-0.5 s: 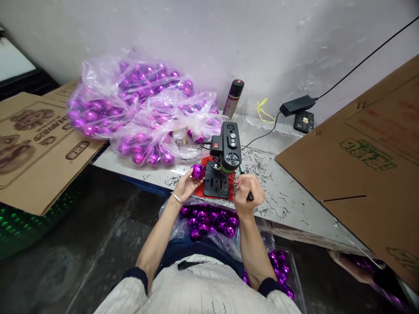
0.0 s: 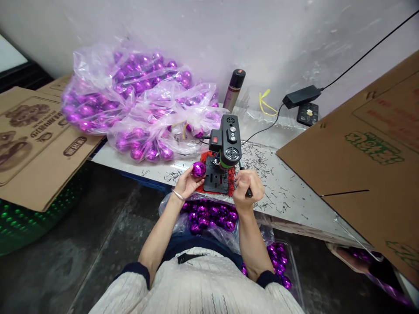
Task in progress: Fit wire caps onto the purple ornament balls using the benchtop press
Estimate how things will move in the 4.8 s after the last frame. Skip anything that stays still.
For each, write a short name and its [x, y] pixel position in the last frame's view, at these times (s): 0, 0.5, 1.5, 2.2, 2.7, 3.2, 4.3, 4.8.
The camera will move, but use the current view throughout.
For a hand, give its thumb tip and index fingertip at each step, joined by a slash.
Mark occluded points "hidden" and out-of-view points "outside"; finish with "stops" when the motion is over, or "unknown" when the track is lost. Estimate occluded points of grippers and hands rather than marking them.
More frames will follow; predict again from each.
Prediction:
purple ornament ball: [198, 170] [204, 169] [218, 174] [219, 174] [219, 174] [220, 175] hidden hidden
purple ornament ball: hidden hidden hidden hidden hidden hidden [190, 125] [188, 134]
black press lever handle: [247, 186] [246, 186] [244, 189] [239, 191] [238, 191] [242, 190] stops
left hand: [194, 165]/[200, 167] [204, 166]/[204, 166] [222, 181]/[217, 168] [222, 182]/[216, 168] [223, 182]/[216, 168] [223, 181]/[217, 167] [202, 136]/[198, 128] [190, 128]/[186, 130]
right hand: [243, 176]/[236, 186] [242, 177]/[235, 186] [239, 181]/[232, 187] [237, 190]/[228, 193] [236, 190]/[228, 193] [241, 183]/[231, 190] [238, 184]/[230, 192] [238, 183]/[230, 191]

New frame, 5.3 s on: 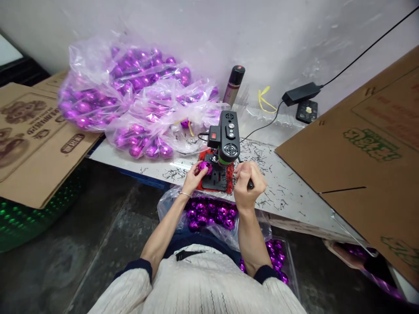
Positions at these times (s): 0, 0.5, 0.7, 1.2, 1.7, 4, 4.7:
purple ornament ball: [205, 167] [216, 171] [217, 171] [217, 172] [218, 172] hidden hidden
purple ornament ball: [185, 123] [185, 123] [185, 123] [185, 123] [185, 123] [188, 132] [203, 172]
black press lever handle: [247, 179] [246, 181] [245, 183] [237, 187] [236, 188] [238, 185] [239, 185]
left hand: [207, 167]/[204, 161] [220, 178]/[214, 164] [222, 179]/[214, 165] [222, 180]/[214, 165] [221, 179]/[214, 165] [195, 132]/[189, 127] [199, 168]/[200, 168]
right hand: [244, 166]/[234, 178] [242, 171]/[233, 181] [240, 174]/[232, 182] [234, 185]/[226, 188] [234, 187]/[226, 189] [235, 180]/[227, 188] [235, 179]/[229, 186]

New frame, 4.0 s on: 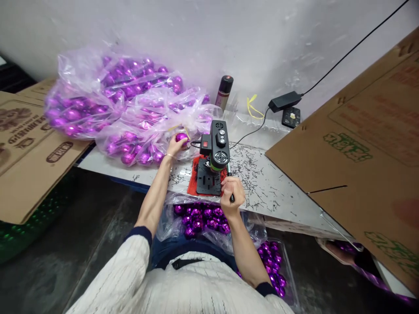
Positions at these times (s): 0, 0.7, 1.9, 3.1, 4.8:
purple ornament ball: [182, 139] [197, 178] [213, 176] [210, 174] hidden
left hand: [189, 139]/[183, 134] [193, 174]/[195, 174] [216, 182]/[209, 170] [217, 183]/[210, 171] [209, 130]/[206, 129]

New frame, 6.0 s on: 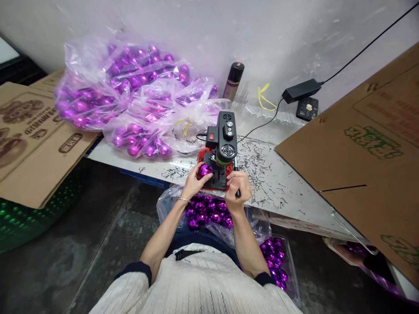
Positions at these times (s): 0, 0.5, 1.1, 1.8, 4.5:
purple ornament ball: [205, 171] [215, 172] [217, 169] [217, 171] hidden
left hand: [212, 175]/[204, 164] [218, 178]/[215, 164] [221, 177]/[215, 162] [219, 180]/[216, 166] [207, 208]/[207, 201]

